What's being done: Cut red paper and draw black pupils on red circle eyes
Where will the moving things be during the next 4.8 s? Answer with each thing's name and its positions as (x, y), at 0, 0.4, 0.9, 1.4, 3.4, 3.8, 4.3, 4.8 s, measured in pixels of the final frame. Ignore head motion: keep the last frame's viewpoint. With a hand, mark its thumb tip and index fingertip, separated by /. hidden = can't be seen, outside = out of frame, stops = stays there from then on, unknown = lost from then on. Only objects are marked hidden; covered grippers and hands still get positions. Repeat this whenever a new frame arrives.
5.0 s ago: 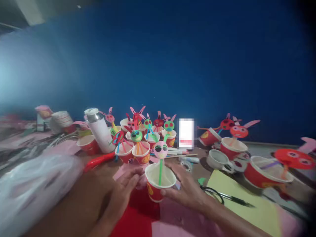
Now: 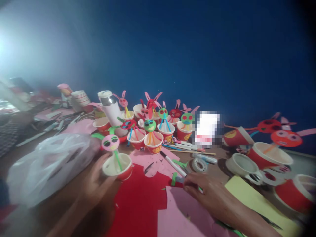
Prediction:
paper cup with pink-faced, green-eared straw puppet: (118, 167) (130, 170) (138, 176) (139, 177) (122, 171) stops
pink paper sheet with round cutout: (183, 214) (183, 214) (183, 214) (183, 214) (183, 214) (183, 214) (183, 214) (217, 193)
left hand: (116, 174)/(110, 156) (123, 176)/(119, 158) (133, 186)/(126, 162) (124, 183)/(124, 163) (182, 234)/(184, 226) (163, 190)/(171, 185) (161, 185)/(169, 180) (165, 196)/(171, 188)
right hand: (187, 186)/(185, 192) (170, 181)/(166, 185) (152, 179)/(151, 183) (154, 177)/(156, 184) (230, 172)/(224, 173) (203, 193)/(198, 191) (185, 210)/(182, 189) (231, 167)/(227, 163)

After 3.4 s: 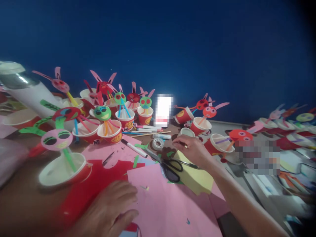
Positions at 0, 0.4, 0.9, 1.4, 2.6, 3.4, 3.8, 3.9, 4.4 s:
pink paper sheet with round cutout: (156, 197) (156, 197) (156, 197) (172, 156) (148, 210) (141, 202) (144, 196) (142, 198) (135, 193)
left hand: (136, 208)/(138, 200) (122, 177)/(131, 169) (119, 173)/(128, 165) (123, 182)/(130, 172) (116, 189)/(123, 187) (118, 182)/(122, 179) (120, 185)/(120, 185) (120, 186)/(119, 188) (116, 182)/(114, 186)
right hand: (175, 144)/(172, 146) (157, 166)/(154, 166) (143, 185)/(141, 169) (174, 140)/(172, 137) (149, 166)/(155, 171) (146, 165)/(145, 166) (150, 162)/(149, 165) (149, 163)/(148, 166) (151, 165)/(148, 157)

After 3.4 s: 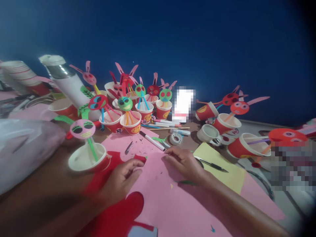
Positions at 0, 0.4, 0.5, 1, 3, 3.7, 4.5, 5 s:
paper cup with pink-faced, green-eared straw puppet: (89, 158) (89, 158) (89, 158) (89, 158) (89, 158) (91, 160) (63, 167) (64, 164)
pink paper sheet with round cutout: (160, 191) (163, 187) (159, 188) (151, 183) (172, 148) (154, 151) stops
left hand: (139, 169)/(142, 167) (140, 171)/(140, 172) (140, 173)/(140, 175) (137, 168)/(135, 171) (71, 198)/(66, 196) (97, 169)/(82, 151) (71, 171)/(54, 157) (70, 168)/(56, 155)
right hand: (165, 157)/(164, 158) (170, 154)/(168, 157) (169, 155)/(167, 159) (172, 157)/(168, 149) (189, 136)/(188, 136) (177, 148)/(177, 140) (149, 175)/(150, 161) (150, 173)/(149, 175)

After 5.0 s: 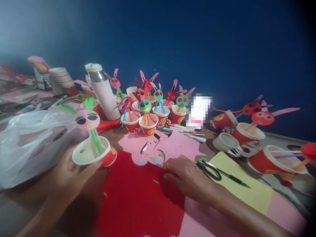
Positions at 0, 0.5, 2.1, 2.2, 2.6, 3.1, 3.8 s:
paper cup with pink-faced, green-eared straw puppet: (94, 152) (104, 146) (129, 164) (130, 163) (129, 145) stops
red paper sheet with cut edges: (141, 197) (158, 186) (195, 122) (195, 122) (195, 122) (184, 120) (182, 120)
left hand: (99, 156)/(88, 144) (113, 152)/(105, 140) (132, 172)/(123, 152) (133, 171)/(124, 151) (133, 153)/(125, 136) unknown
right hand: (167, 173)/(166, 175) (201, 163)/(197, 167) (209, 140)/(207, 135) (209, 140)/(207, 135) (210, 140)/(208, 136) (208, 141)/(205, 142) (212, 139)/(210, 143)

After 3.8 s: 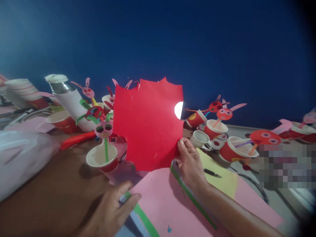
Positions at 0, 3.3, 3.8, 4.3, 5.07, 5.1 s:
red paper sheet with cut edges: (149, 125) hidden hidden (151, 200) (152, 195) (152, 195)
black-handled scissors: (171, 164) (171, 164) (173, 159) (178, 158) (170, 177) (167, 178)

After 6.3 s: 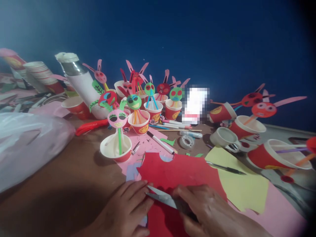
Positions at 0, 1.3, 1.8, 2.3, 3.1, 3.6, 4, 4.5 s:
paper cup with pink-faced, green-eared straw puppet: (117, 147) (117, 147) (117, 147) (117, 147) (113, 148) (99, 160) (108, 166) (138, 173)
black-handled scissors: (175, 203) (172, 186) (167, 186) (164, 185) (165, 185) (162, 185) stops
left hand: (149, 225)/(156, 206) (142, 210)/(152, 211) (139, 214)/(151, 215) unknown
right hand: (191, 213)/(181, 213) (182, 187)/(171, 186) (177, 186)/(167, 185) (170, 189)/(166, 186) (174, 181)/(173, 182) (171, 184)/(170, 184) (176, 179)/(170, 179) (161, 144)/(156, 141)

